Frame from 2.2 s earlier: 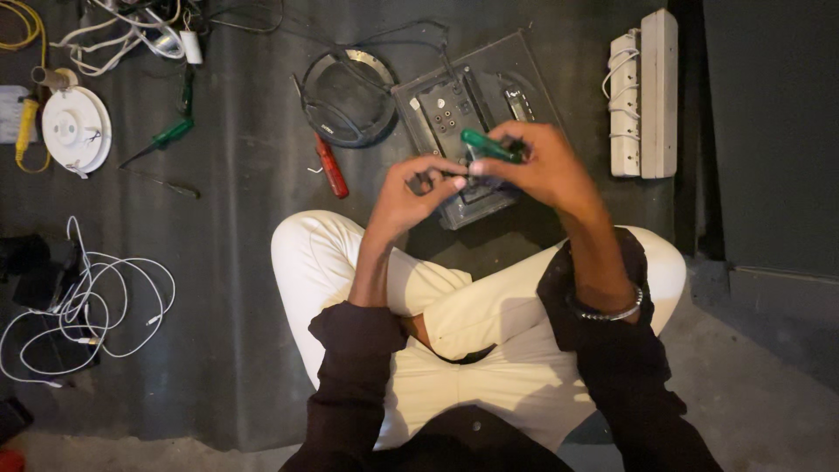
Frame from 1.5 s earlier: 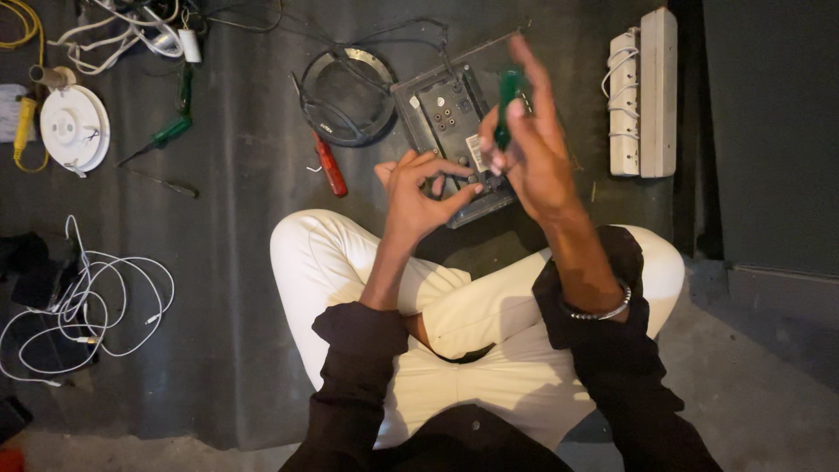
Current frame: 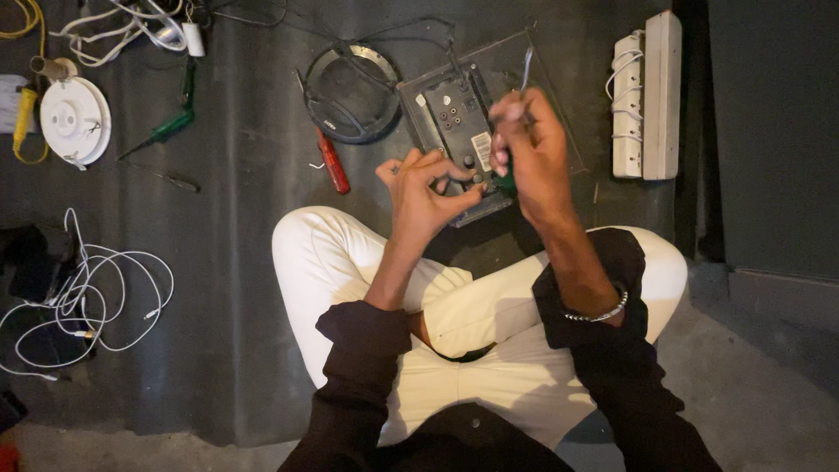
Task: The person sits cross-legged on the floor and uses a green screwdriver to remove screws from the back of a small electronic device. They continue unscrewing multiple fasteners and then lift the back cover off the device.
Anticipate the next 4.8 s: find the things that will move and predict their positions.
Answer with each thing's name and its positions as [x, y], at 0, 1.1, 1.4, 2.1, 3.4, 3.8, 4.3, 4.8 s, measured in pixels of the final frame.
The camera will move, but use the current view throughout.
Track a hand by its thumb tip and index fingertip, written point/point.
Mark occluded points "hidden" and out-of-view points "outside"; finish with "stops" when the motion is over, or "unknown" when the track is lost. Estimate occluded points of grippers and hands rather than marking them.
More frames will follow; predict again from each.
green-handled screwdriver: [515, 131] [504, 172] [504, 168] [515, 163] [511, 171] [503, 177] [502, 177] [509, 174]
left hand: [481, 191]/[466, 182] [481, 197]/[465, 181] [479, 199]/[465, 182] [499, 216]/[467, 177] [499, 220]/[462, 171] [495, 218]/[461, 160] [501, 225]/[462, 163] [498, 226]/[458, 164]
right hand: [510, 106]/[499, 117] [544, 154]/[511, 187] [540, 155]/[511, 185] [579, 134]/[530, 174] [545, 150]/[520, 179] [512, 172]/[501, 196] [543, 167]/[522, 186] [549, 148]/[522, 167]

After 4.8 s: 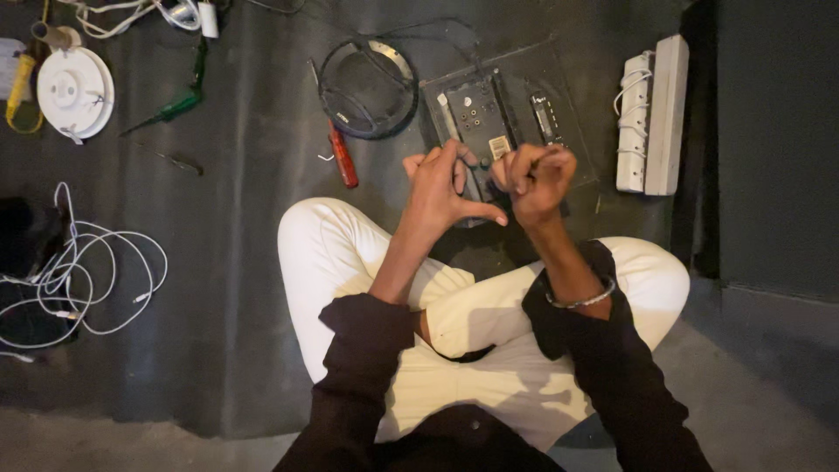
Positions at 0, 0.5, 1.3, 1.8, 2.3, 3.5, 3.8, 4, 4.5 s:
green-handled screwdriver: [524, 173] [534, 137] [537, 128] [537, 128] [534, 124] [538, 119] stops
left hand: [508, 224]/[473, 160] [506, 189]/[487, 174] [505, 181]/[489, 170] [504, 182]/[491, 171] [501, 181]/[490, 170] [482, 167]/[491, 145] [492, 165]/[480, 145] [490, 163]/[479, 148] [504, 190]/[487, 158]
right hand: [568, 150]/[537, 168] [526, 101]/[518, 125] [533, 97]/[519, 120] [533, 96]/[517, 120] [501, 114]/[505, 128] [510, 106]/[508, 123] [509, 105]/[509, 123] [508, 106]/[507, 123] [514, 102]/[507, 117]

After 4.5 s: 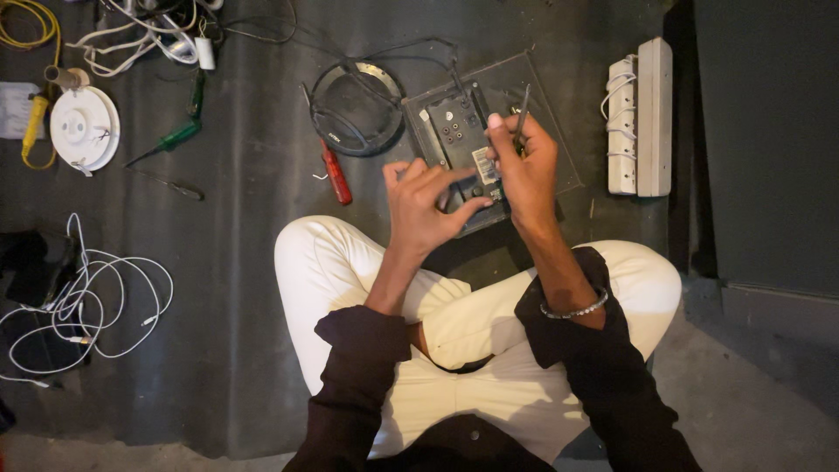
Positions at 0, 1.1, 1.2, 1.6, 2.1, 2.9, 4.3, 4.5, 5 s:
green-handled screwdriver: [518, 134] [514, 143] [515, 143] [515, 145] [506, 171] [510, 182] [515, 187] [506, 187] [510, 182]
left hand: [489, 204]/[471, 175] [485, 200]/[470, 194] [485, 200]/[473, 190] [488, 201]/[471, 193] [482, 201]/[471, 190] [479, 209]/[465, 206] [477, 211]/[466, 186] stops
right hand: [494, 121]/[490, 135] [498, 118]/[488, 135] [500, 118]/[488, 134] [511, 115]/[492, 135] [541, 139]/[505, 182] [538, 160]/[508, 197] [555, 191]/[512, 209] [536, 178]/[499, 207] [555, 159]/[509, 198]

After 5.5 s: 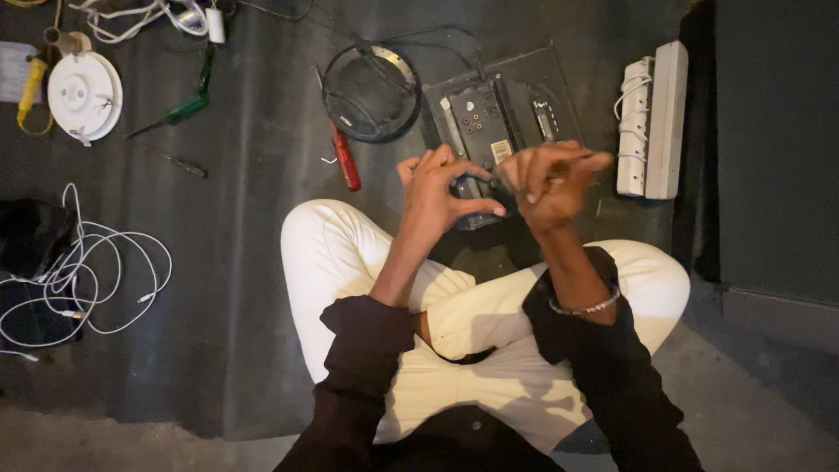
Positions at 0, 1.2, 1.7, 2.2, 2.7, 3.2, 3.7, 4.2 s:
green-handled screwdriver: [540, 173] [526, 171] [557, 126] [587, 122] [588, 147] [589, 139] [563, 145] [607, 132]
black speaker box: [506, 135] [506, 135] [506, 135] [504, 138] [498, 130] [488, 134] [473, 145] [504, 133]
left hand: [501, 216]/[481, 180] [501, 216]/[482, 180] [492, 182]/[459, 157] [457, 159]/[436, 142] [440, 157]/[447, 147] [418, 159]/[401, 123] [379, 155]/[387, 135] [416, 143]/[407, 123]
right hand: [609, 162]/[543, 197] [519, 147]/[522, 176] [525, 116]/[549, 117] [536, 123]/[569, 125] [527, 139]/[568, 96] [553, 119]/[577, 130] [525, 136]/[546, 156] [557, 125]/[593, 132]

